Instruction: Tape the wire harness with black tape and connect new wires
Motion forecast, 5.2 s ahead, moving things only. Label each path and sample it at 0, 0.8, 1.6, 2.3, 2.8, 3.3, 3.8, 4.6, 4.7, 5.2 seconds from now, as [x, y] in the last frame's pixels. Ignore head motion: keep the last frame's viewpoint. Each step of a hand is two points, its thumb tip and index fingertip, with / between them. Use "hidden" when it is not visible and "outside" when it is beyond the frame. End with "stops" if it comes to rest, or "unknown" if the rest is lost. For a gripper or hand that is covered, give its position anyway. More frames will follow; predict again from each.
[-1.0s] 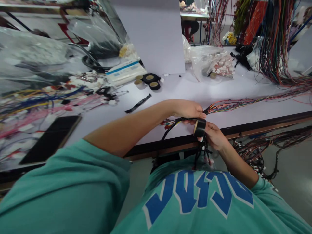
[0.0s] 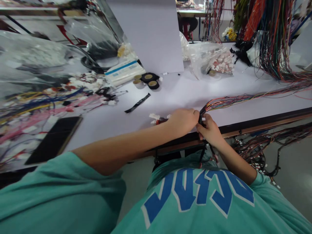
black tape roll: [192, 119] [194, 106] [204, 112] [212, 117] [197, 106] [212, 111] [213, 113] [215, 117] [218, 117] [224, 111]
multicolored wire harness with white connectors: [203, 112] [204, 108] [204, 110] [205, 111] [206, 108] [207, 111] [208, 110] [202, 105] [203, 105] [218, 104]
left hand: [192, 119]/[193, 116] [198, 116]/[195, 117] [201, 113]/[204, 114] [201, 115]/[202, 118] [202, 116]/[200, 117] [203, 116]/[208, 118] [212, 115]/[208, 115] [201, 114]/[200, 113] [203, 115]/[204, 113] [221, 102]/[220, 105]
right hand: [196, 126]/[198, 119] [204, 109]/[205, 106] [204, 117]/[202, 117] [210, 117]/[210, 121] [201, 110]/[198, 104] [210, 114]/[212, 103] [207, 118]/[208, 121] [209, 117]/[207, 122] [216, 110]/[211, 114] [226, 109]/[220, 100]

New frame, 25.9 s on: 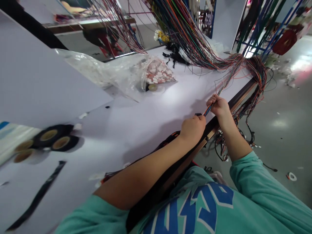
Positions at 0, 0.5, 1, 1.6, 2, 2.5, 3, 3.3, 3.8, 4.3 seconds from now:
black tape roll: [198, 116] [197, 118] [201, 114] [197, 95] [200, 98] [206, 108] [194, 99] [195, 95] [202, 96] [207, 108]
multicolored wire harness with white connectors: [205, 114] [196, 109] [197, 107] [198, 105] [197, 107] [201, 104] [199, 102] [200, 99] [200, 106] [205, 102]
left hand: [198, 121]/[199, 121] [194, 113]/[191, 113] [196, 109]/[194, 111] [198, 106]/[198, 107] [198, 112]/[200, 107] [201, 103]/[199, 107] [199, 101]/[198, 110] [200, 102]/[200, 104] [205, 108]/[203, 107] [205, 101]/[204, 105]
right hand: [212, 95]/[215, 97] [209, 99]/[207, 104] [197, 113]/[195, 110] [204, 105]/[205, 99] [197, 100]/[201, 89] [201, 107]/[202, 106] [196, 102]/[200, 99] [200, 101]/[200, 98] [200, 97]/[205, 89] [203, 107]/[204, 105]

